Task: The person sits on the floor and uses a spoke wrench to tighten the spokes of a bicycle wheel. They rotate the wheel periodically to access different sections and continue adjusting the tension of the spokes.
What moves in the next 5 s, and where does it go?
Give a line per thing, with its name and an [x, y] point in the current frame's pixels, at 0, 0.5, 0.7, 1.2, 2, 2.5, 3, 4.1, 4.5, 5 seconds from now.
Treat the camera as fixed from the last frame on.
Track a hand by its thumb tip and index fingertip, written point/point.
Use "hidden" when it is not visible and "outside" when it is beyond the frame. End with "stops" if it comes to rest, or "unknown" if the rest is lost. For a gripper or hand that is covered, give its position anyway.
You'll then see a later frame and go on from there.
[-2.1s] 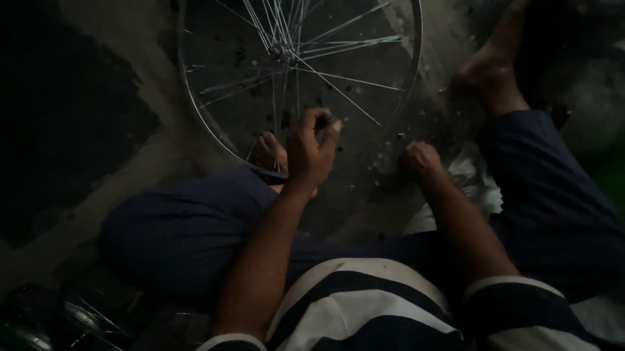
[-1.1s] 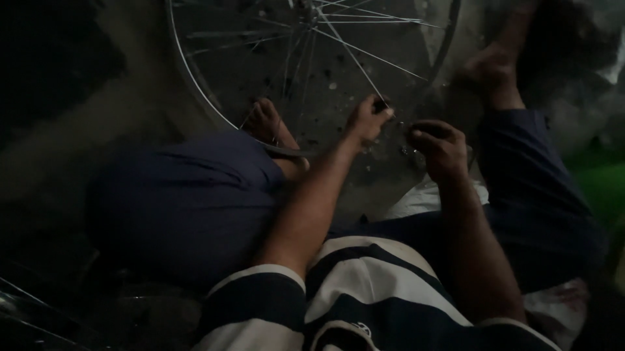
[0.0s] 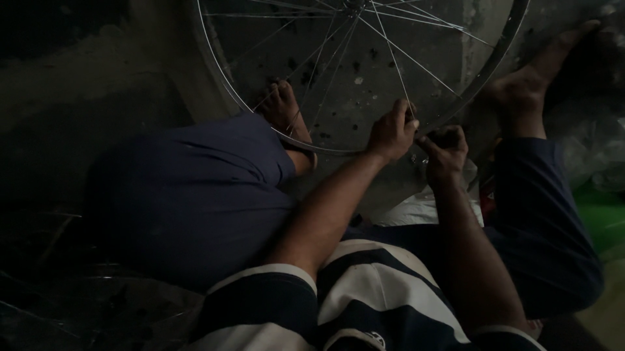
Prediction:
metal spoked bicycle wheel: [357, 10] [357, 9] [359, 10] outside [385, 33] [396, 36] [383, 21] [367, 21] stops
left hand: [417, 122]/[410, 111] [418, 123]/[412, 111] [418, 126]/[411, 114] [419, 117]/[406, 110] [376, 162]/[379, 131] [369, 155]/[370, 146] [364, 158]/[365, 137] [358, 157]/[361, 143] stops
right hand: [422, 140]/[435, 133] [421, 143]/[433, 137] [424, 142]/[437, 139] [419, 140]/[427, 133] [440, 136]/[447, 129] [446, 135]/[456, 129] [441, 130]/[454, 124] [423, 136]/[432, 130] stops

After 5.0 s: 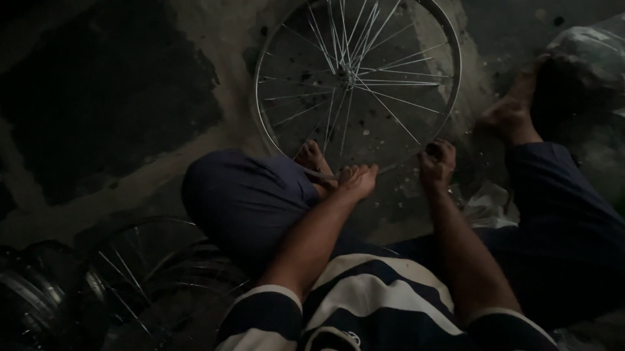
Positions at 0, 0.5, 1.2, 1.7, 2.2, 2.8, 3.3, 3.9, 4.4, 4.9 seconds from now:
metal spoked bicycle wheel: [353, 80] [351, 80] [351, 78] [354, 72] [353, 75] [351, 79] [349, 86] [342, 83] [335, 78] [333, 93]
left hand: [371, 175]/[372, 170] [375, 171]/[371, 167] [360, 107]/[353, 108] [334, 76]/[331, 71] [345, 88]/[337, 86] [347, 115]/[316, 105] [369, 152]/[368, 145] [379, 152]/[376, 147] [395, 151]/[388, 149] [393, 162]/[387, 158]
right hand: [423, 152]/[432, 144] [423, 148]/[422, 149] [391, 162]/[385, 171] [393, 160]/[388, 164] [400, 152]/[394, 158] [402, 147]/[390, 156] [384, 161]/[392, 156] [411, 153]/[405, 163] [444, 175]/[449, 169] [453, 177]/[457, 177]

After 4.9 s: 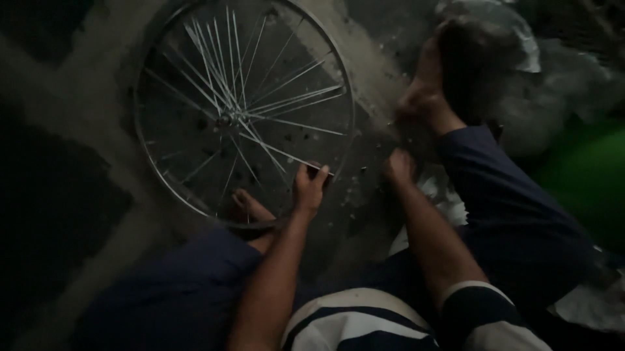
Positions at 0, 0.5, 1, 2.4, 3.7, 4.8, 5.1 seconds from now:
metal spoked bicycle wheel: [239, 117] [232, 97] [234, 96] [238, 100] [242, 101] [235, 96] [235, 93]
left hand: [327, 167]/[322, 163] [316, 145]/[285, 133] [316, 144]/[281, 134] [330, 135]/[323, 138] [330, 137]/[325, 141] [334, 144]/[331, 131] [336, 144]/[334, 131]
right hand: [395, 152]/[399, 151] [383, 160]/[385, 154] [377, 162]/[380, 163] [343, 160]/[341, 153] [345, 151]/[353, 140] [341, 159]/[345, 149] [342, 159]/[346, 147]

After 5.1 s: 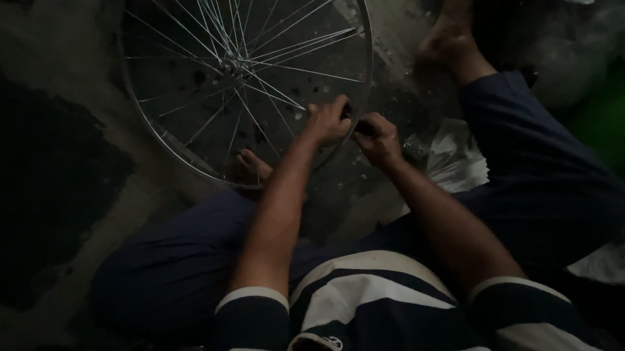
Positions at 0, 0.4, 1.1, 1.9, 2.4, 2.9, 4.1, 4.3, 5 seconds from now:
metal spoked bicycle wheel: [240, 66] [240, 68] [235, 69] [235, 73] [246, 69] [257, 68] [242, 76] [242, 76] [247, 71]
left hand: [347, 120]/[345, 106] [345, 124]/[347, 111] [344, 124]/[346, 107] [345, 120]/[347, 102] [328, 110]/[311, 108] [325, 143]/[314, 134] [330, 117]/[325, 114] [329, 117]/[326, 115] [333, 111]/[328, 116]
right hand: [353, 135]/[357, 122] [358, 132]/[358, 124] [420, 104]/[421, 96] [404, 117]/[401, 125] [380, 144]/[386, 142] [357, 141]/[356, 135] [345, 130]/[352, 122] [343, 130]/[352, 124] [352, 126]/[354, 117]

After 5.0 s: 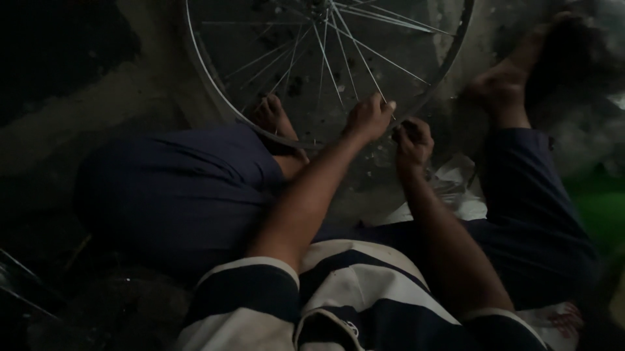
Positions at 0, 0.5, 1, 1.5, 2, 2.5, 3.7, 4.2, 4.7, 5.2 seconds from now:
metal spoked bicycle wheel: [328, 16] [326, 13] [337, 16] [338, 14] [337, 19] [337, 20] [350, 18] [337, 10] [465, 2] [507, 107]
left hand: [392, 104]/[382, 107] [392, 133]/[406, 97] [394, 128]/[403, 102] [397, 129]/[403, 109] [390, 123]/[397, 111] [391, 119]/[394, 105] [395, 118]/[396, 111] [376, 125]/[385, 98] outside [577, 6]/outside
right hand: [400, 129]/[407, 120] [394, 133]/[401, 129] [394, 135]/[404, 130] [395, 137]/[403, 131] [393, 142]/[406, 130] [436, 173]/[444, 148] [415, 172]/[422, 148] [414, 143]/[429, 122] [456, 158]/[470, 141] [476, 136]/[484, 117]

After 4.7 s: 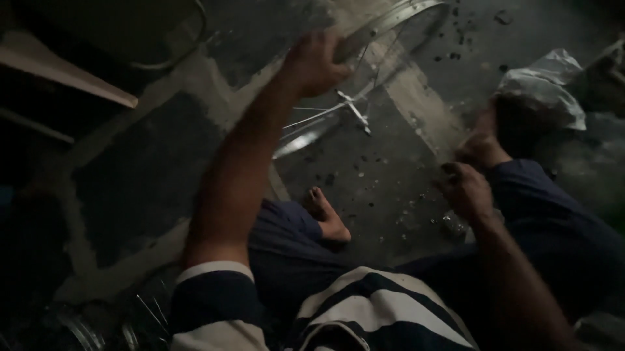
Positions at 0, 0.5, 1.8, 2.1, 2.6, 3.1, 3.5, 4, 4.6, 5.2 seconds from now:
metal spoked bicycle wheel: [353, 88] [375, 114] [381, 118] [381, 117] [384, 110] [387, 123] [384, 113] [354, 114] [344, 133] [345, 135]
left hand: [347, 69]/[338, 44] [359, 69]/[338, 54] [370, 75]/[345, 70] [362, 54]/[338, 50] [372, 70]/[349, 31] [359, 115]/[355, 113] [367, 151]/[365, 132] [347, 125]/[347, 118] [340, 134]/[341, 130] [359, 164]/[332, 156]
right hand: [438, 181]/[445, 167] [414, 149]/[410, 136] [379, 129]/[390, 114] [417, 132]/[418, 127] [418, 159]/[402, 133] [388, 165]/[381, 147] [390, 155]/[389, 152] [380, 169]/[384, 165] [398, 206]/[396, 210] [356, 226]/[368, 211]

